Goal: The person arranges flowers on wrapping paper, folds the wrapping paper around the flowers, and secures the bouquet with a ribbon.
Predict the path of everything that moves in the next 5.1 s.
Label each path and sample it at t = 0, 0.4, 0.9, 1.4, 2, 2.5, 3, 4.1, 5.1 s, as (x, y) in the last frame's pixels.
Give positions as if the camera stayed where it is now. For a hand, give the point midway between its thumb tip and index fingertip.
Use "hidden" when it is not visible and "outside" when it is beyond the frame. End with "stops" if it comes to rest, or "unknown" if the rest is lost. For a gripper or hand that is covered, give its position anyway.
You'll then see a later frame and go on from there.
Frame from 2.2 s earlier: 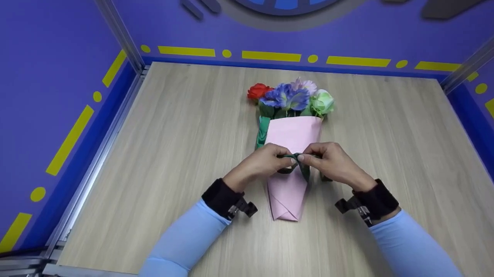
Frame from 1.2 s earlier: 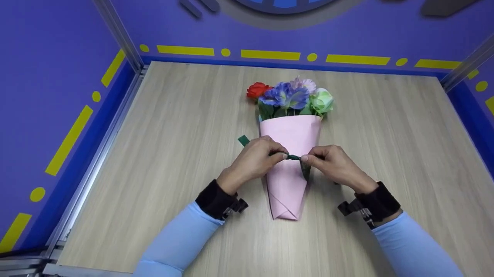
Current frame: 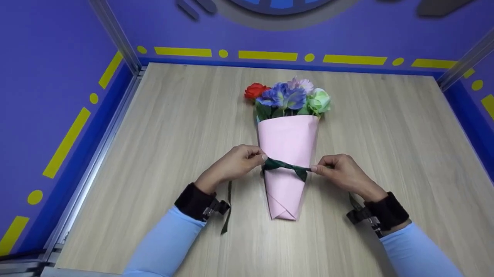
left hand: (266, 164) (251, 175) (235, 176) (224, 175) (223, 173) (222, 170) (260, 176) (256, 174) (266, 147)
right hand: (316, 174) (326, 180) (338, 181) (350, 182) (353, 182) (350, 181) (322, 180) (333, 179) (337, 173)

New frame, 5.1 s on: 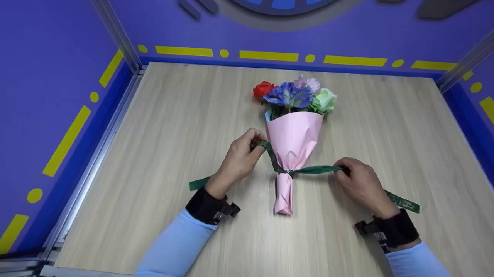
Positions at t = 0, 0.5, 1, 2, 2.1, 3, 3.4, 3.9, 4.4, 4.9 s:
green ribbon: (289, 172) (289, 172) (289, 172) (289, 171) (289, 171) (290, 166) (291, 167) (289, 164) (289, 163) (279, 169)
left hand: (267, 147) (284, 150) (289, 156) (286, 152) (285, 152) (291, 159) (293, 161) (289, 156) (284, 162) (284, 156)
right hand: (337, 173) (343, 162) (340, 146) (331, 138) (331, 140) (276, 121) (272, 128) (284, 128) (294, 143) (283, 163)

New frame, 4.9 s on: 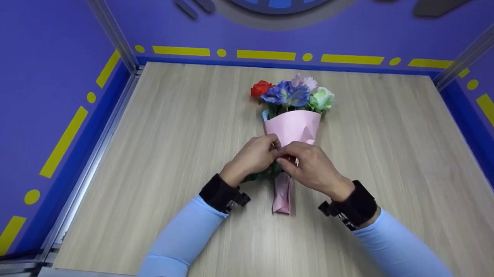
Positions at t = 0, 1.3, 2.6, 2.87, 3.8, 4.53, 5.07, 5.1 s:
green ribbon: (276, 168) (287, 167) (290, 163) (293, 162) (290, 168) (287, 168) (289, 162) (289, 162)
left hand: (282, 155) (281, 150) (288, 165) (289, 163) (284, 163) stops
right hand: (281, 162) (299, 177) (296, 170) (296, 169) (294, 168) (296, 164) (300, 156) (299, 156)

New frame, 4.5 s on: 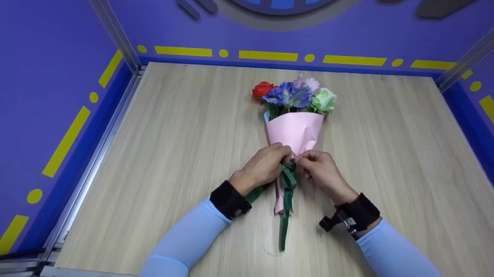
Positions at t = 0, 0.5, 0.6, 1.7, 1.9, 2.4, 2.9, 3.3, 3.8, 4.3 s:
left hand: (285, 163) (286, 164) (286, 163) (274, 167) (271, 167) (262, 167) (262, 166) (271, 171) (283, 176) (282, 179)
right hand: (298, 165) (302, 157) (301, 157) (315, 165) (318, 166) (322, 171) (321, 169) (319, 169) (296, 181) (300, 186)

